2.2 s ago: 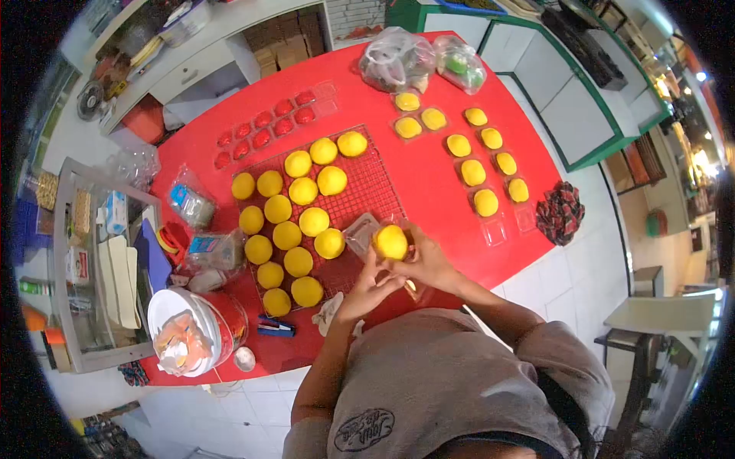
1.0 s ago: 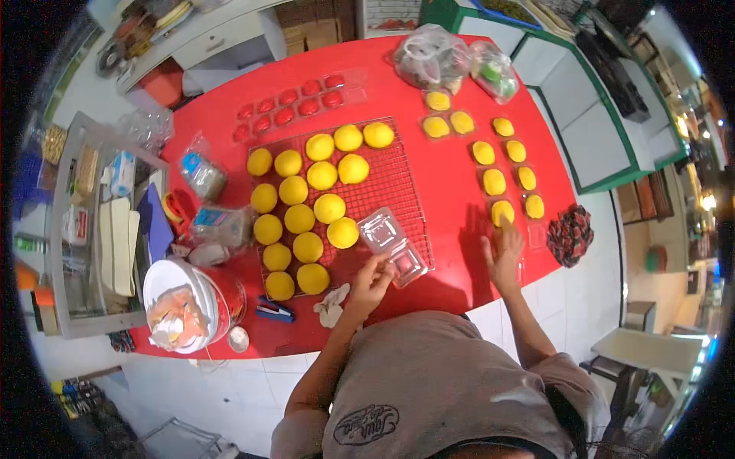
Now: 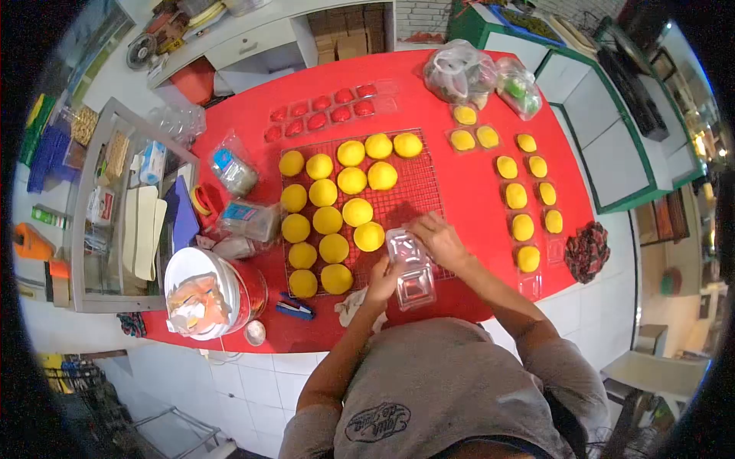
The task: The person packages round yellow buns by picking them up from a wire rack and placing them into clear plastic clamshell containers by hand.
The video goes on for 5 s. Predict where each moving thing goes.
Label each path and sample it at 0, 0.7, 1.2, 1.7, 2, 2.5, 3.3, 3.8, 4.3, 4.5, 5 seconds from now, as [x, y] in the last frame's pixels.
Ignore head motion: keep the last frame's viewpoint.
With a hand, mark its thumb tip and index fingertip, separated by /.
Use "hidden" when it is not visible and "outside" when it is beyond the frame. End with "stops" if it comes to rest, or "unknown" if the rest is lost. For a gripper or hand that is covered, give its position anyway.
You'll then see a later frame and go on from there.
stack of clear clamshell containers: [410, 267] [391, 271] [386, 270] [389, 270] [389, 272] [391, 271] [388, 262] stops
left hand: [400, 264]/[398, 252] [366, 241]/[395, 234] [373, 231]/[392, 222] [372, 231]/[389, 222] [371, 233]/[391, 222] [373, 235]/[395, 227] [370, 226]/[387, 214] [364, 229]/[386, 220] [360, 228]/[385, 213] stops
right hand: [415, 238]/[410, 227] [398, 231]/[394, 220] [394, 228]/[385, 206] [399, 235]/[388, 212] [398, 234]/[389, 212] [399, 236]/[392, 220] [390, 244]/[385, 243] [395, 238]/[389, 232] [407, 225]/[401, 212] [405, 226]/[400, 213] [409, 222]/[402, 207]

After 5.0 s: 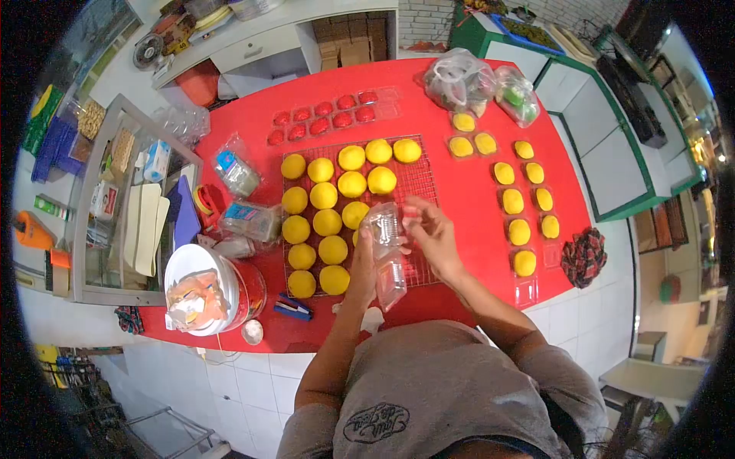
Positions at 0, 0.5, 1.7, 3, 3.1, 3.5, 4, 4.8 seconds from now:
stack of clear clamshell containers: [388, 257] [389, 261] [388, 263] [415, 271] stops
left hand: [363, 229]/[383, 214] [365, 231]/[388, 215] [362, 231]/[386, 226] [376, 240]/[390, 236] [378, 239]/[393, 234] [383, 238]/[392, 223] [383, 241]/[390, 224] [380, 242]/[381, 231]
right hand: [406, 223]/[400, 208] [401, 223]/[394, 202] [398, 230]/[403, 224] [453, 197]/[460, 191] [447, 197]/[458, 185] [399, 249]/[402, 240] [402, 246]/[400, 239] [401, 249]/[403, 244]

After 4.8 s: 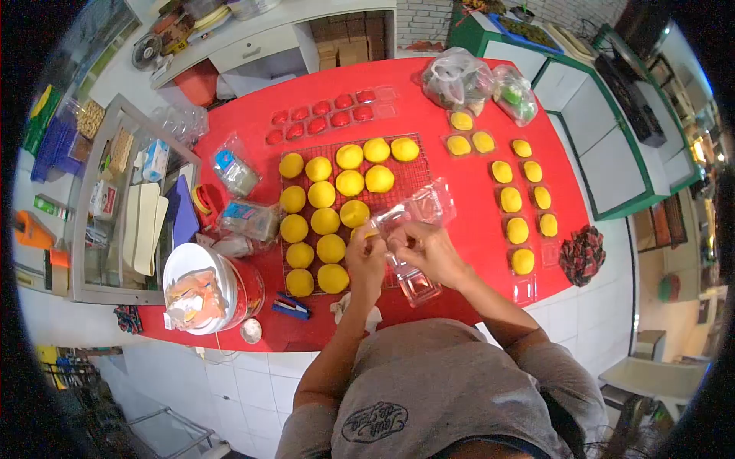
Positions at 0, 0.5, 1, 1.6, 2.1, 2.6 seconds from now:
clear plastic clamshell container: [408, 210] [374, 226] [343, 218] [366, 220] [392, 263] [382, 250]
clear plastic clamshell container: [418, 211] [418, 222] [422, 235] [411, 253] hidden hidden
left hand: [378, 240]/[378, 229] [350, 239]/[350, 239] [321, 249]/[318, 239] [338, 252]/[335, 227] [347, 252]/[381, 257] [344, 235]/[384, 229]
right hand: [398, 247]/[400, 241] [442, 214]/[439, 216] [461, 236]/[461, 231] [421, 258]/[421, 243] [399, 240]/[389, 227] [385, 205]/[384, 184]

